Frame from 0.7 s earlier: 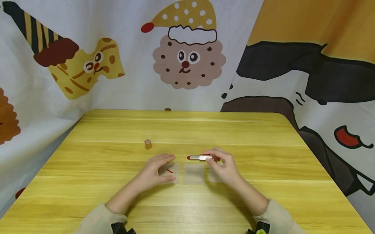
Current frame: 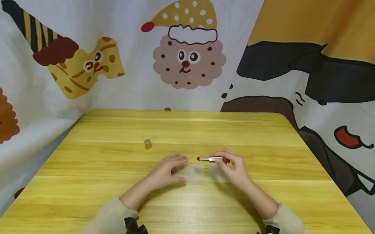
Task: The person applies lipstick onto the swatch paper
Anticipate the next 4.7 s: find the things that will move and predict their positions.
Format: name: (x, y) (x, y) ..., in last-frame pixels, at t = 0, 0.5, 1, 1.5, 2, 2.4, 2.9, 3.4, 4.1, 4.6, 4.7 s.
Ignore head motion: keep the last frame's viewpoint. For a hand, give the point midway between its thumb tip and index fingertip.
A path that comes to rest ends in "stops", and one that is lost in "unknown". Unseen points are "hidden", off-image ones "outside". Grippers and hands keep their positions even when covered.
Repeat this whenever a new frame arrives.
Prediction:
red lipstick in a rose-gold tube: (211, 159) (214, 160) (210, 162) (206, 163) (203, 165) (202, 166) (202, 168) (202, 167) (205, 169) stops
right hand: (216, 159) (219, 161) (215, 162) (209, 164) (207, 165) (204, 167) (204, 168) (203, 168) (207, 169) stops

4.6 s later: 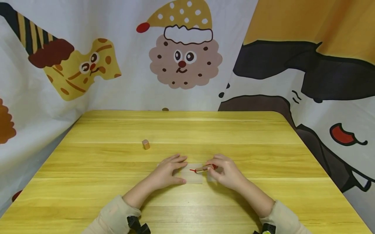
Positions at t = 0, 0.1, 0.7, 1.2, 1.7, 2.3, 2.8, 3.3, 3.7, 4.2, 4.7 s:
red lipstick in a rose-gold tube: (204, 169) (205, 169) (208, 164) (211, 163) (218, 161) (226, 160) (232, 162) (233, 163) (231, 163) (229, 165) (227, 165)
right hand: (207, 169) (207, 169) (212, 165) (215, 163) (223, 161) (232, 161) (237, 162) (239, 163) (237, 164) (233, 165) (230, 165)

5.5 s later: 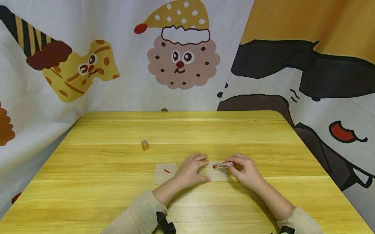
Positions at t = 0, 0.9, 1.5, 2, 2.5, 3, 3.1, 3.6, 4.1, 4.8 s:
red lipstick in a rose-gold tube: (224, 165) (226, 167) (230, 169) (231, 169) (232, 168) (233, 165) (232, 164) (230, 161) (226, 154) (221, 146)
right hand: (227, 166) (230, 166) (234, 169) (234, 169) (236, 167) (238, 165) (238, 164) (236, 161) (232, 156) (228, 147)

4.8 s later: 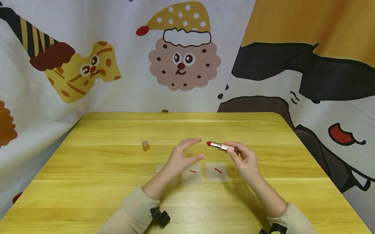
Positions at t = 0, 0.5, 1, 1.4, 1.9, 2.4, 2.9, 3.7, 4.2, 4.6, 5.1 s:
red lipstick in a rose-gold tube: (221, 147) (218, 144) (214, 143) (210, 142) (206, 144) (205, 145) stops
left hand: (204, 148) (203, 144) (203, 143) (202, 142) (200, 142) stops
right hand: (228, 148) (225, 145) (221, 144) (217, 144) (213, 145) (211, 147) (210, 149) (208, 150) stops

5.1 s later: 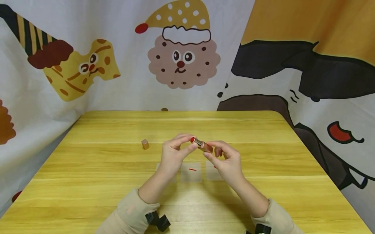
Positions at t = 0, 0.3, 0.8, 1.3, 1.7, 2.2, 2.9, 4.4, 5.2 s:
left hand: (198, 142) (197, 141) (198, 142) (198, 142) (198, 142) (198, 142) (198, 142) (194, 139) (165, 121)

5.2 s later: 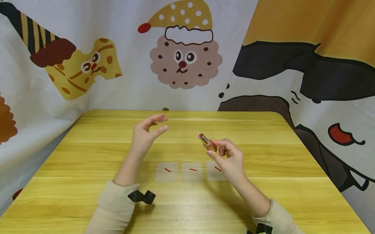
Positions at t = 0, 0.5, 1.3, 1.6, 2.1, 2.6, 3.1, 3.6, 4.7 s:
rose-gold lipstick cap: (146, 144) (146, 144) (146, 144) (146, 144) (146, 144) (146, 144) (147, 144) (147, 143) (155, 128)
left hand: (167, 121) (155, 120) (149, 129) (148, 134) (149, 140) (148, 142) (148, 142) (149, 140) (154, 125)

